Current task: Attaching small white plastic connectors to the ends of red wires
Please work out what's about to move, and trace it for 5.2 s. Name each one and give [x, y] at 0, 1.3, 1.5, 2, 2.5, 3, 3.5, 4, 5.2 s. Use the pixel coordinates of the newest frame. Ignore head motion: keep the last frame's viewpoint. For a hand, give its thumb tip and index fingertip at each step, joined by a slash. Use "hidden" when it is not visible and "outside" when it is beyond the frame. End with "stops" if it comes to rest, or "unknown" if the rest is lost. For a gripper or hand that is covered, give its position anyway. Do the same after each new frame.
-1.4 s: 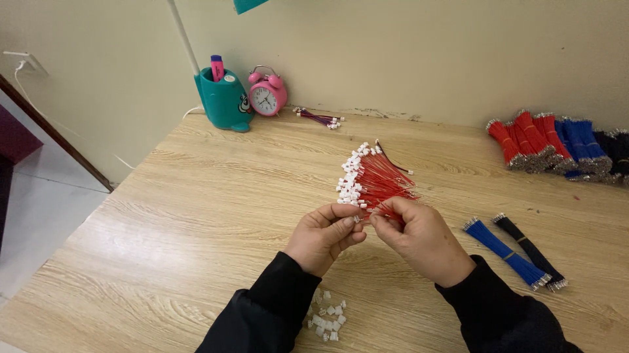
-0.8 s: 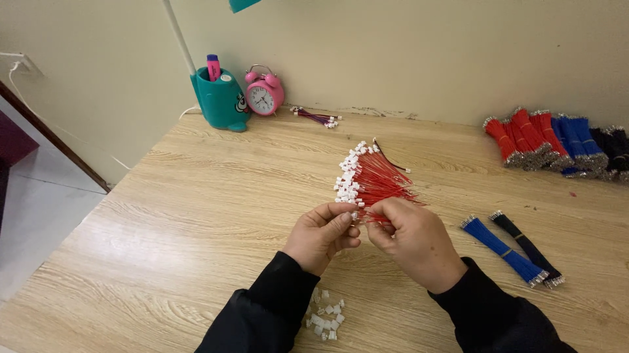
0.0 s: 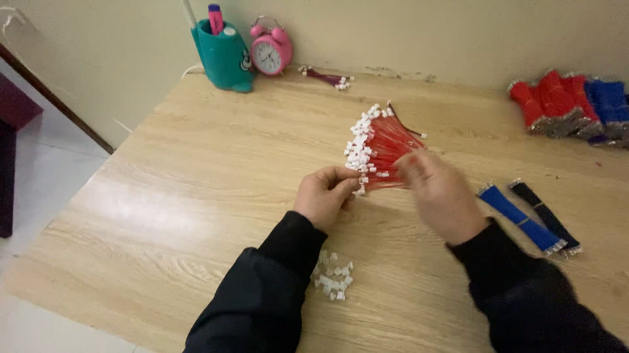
small bunch of red wires: [405, 172] [395, 211] [398, 213] [389, 202] [382, 199] [378, 203] [374, 212] hidden hidden
white plastic connector: hidden hidden hidden [349, 199] [347, 203] [349, 205] [353, 206] [351, 197] [353, 217]
red wire: hidden hidden hidden hidden [362, 200] [362, 203] [368, 208] [365, 202] [375, 223]
left hand: [356, 181]/[358, 175] [362, 210]/[366, 203] [367, 211]/[369, 208] [342, 195]/[350, 191] [339, 194]/[345, 199] [342, 195]/[346, 204] [346, 199]/[347, 206] [340, 206]/[331, 187] [358, 265]/[350, 266]
right hand: [406, 153]/[399, 170] [382, 215]/[386, 223] [379, 214]/[385, 223] [373, 206]/[371, 210] [368, 206]/[377, 216] [368, 209]/[375, 217] [363, 214]/[366, 218] [368, 192]/[367, 193] [374, 204]/[376, 206]

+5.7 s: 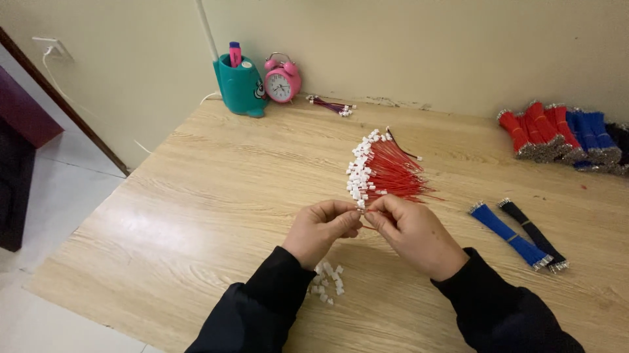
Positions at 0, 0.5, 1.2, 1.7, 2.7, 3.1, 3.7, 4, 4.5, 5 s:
small bunch of red wires: [384, 215] [379, 212] [376, 216] [378, 218] [380, 218] [378, 219] [376, 218] [375, 216] [368, 221] hidden
red wire: hidden hidden hidden hidden [363, 214] [365, 215] [365, 215] [366, 215] [363, 220] [374, 228]
left hand: [360, 215]/[360, 209] [352, 212]/[357, 212] [340, 205]/[345, 211] [343, 209]/[348, 215] [340, 209]/[347, 212] [341, 209]/[348, 212] [342, 209]/[348, 212] [345, 209]/[349, 214] [351, 215]/[352, 219] [356, 278]/[342, 262]
right hand: [370, 215]/[367, 216] [368, 214]/[363, 215] [365, 221]/[363, 219] [364, 221]/[365, 222] [369, 217]/[366, 219] [367, 221]/[366, 224] [367, 221]/[368, 227] [368, 225]/[370, 226] [362, 225]/[366, 227] [382, 200]/[387, 209]

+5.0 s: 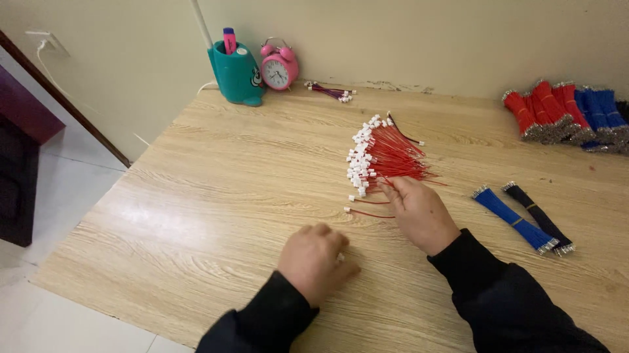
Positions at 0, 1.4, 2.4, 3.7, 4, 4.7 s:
red wire: hidden [352, 202] [355, 202] [362, 217] stops
left hand: [357, 265]/[342, 251] [342, 206]/[347, 199] [338, 205]/[344, 200] [321, 221]/[324, 205] [326, 258]/[326, 246] [331, 220]/[339, 218]
right hand: [382, 186]/[386, 196] [360, 208]/[356, 208] [361, 207]/[357, 212] [382, 184]/[380, 189] [375, 188]/[371, 185] [360, 206]/[362, 213]

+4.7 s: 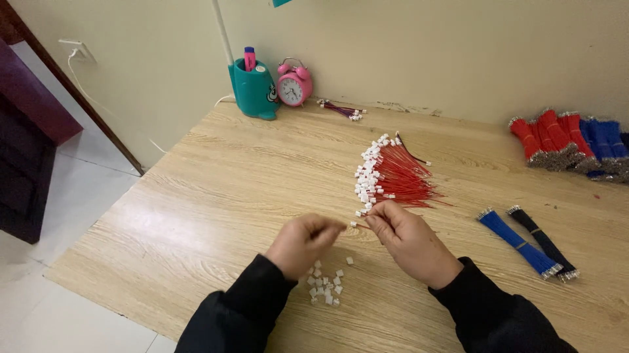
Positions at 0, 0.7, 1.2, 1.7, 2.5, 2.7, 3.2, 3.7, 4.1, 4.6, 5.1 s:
red wire: hidden hidden hidden [362, 220] [369, 218] [371, 221] [377, 229] [377, 229] hidden hidden hidden
left hand: [338, 232]/[347, 230] [358, 223]/[358, 222] [357, 225]/[358, 224] [346, 217]/[352, 213] [351, 223]/[354, 216] [356, 225]/[359, 218] [357, 268]/[353, 243] [352, 238]/[350, 235] [340, 214]/[347, 215] stops
right hand: [369, 219]/[370, 226] [363, 225]/[361, 228] [365, 224]/[365, 225] [365, 222]/[365, 228] [368, 224]/[370, 233] [366, 224]/[367, 232] [388, 204]/[386, 209] [377, 212]/[375, 212] [364, 224]/[362, 227] [359, 228]/[360, 231] [360, 229]/[359, 230]

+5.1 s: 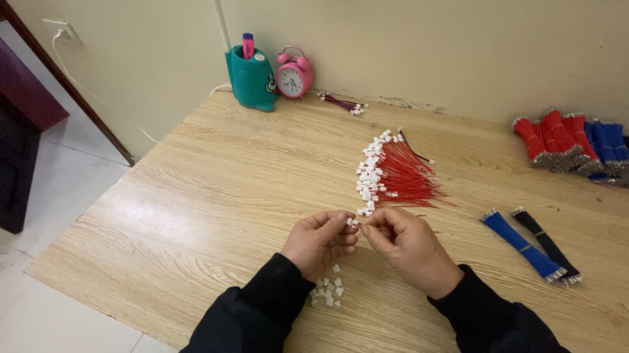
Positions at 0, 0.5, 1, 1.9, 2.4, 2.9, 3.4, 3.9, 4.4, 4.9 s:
red wire: [361, 225] [363, 225] [365, 228] [383, 232] [383, 232] hidden hidden hidden hidden hidden
left hand: [345, 216]/[351, 218] [347, 215]/[349, 222] [351, 219]/[353, 226] [346, 272]/[342, 255] [348, 233]/[349, 228] [350, 223]/[353, 212] [354, 230]/[355, 218] stops
right hand: [364, 230]/[364, 231] [368, 232]/[365, 232] [379, 241]/[365, 238] [392, 208]/[391, 209] [388, 213]/[388, 212] [372, 227]/[366, 225] [371, 232]/[367, 234] [373, 233]/[377, 235] stops

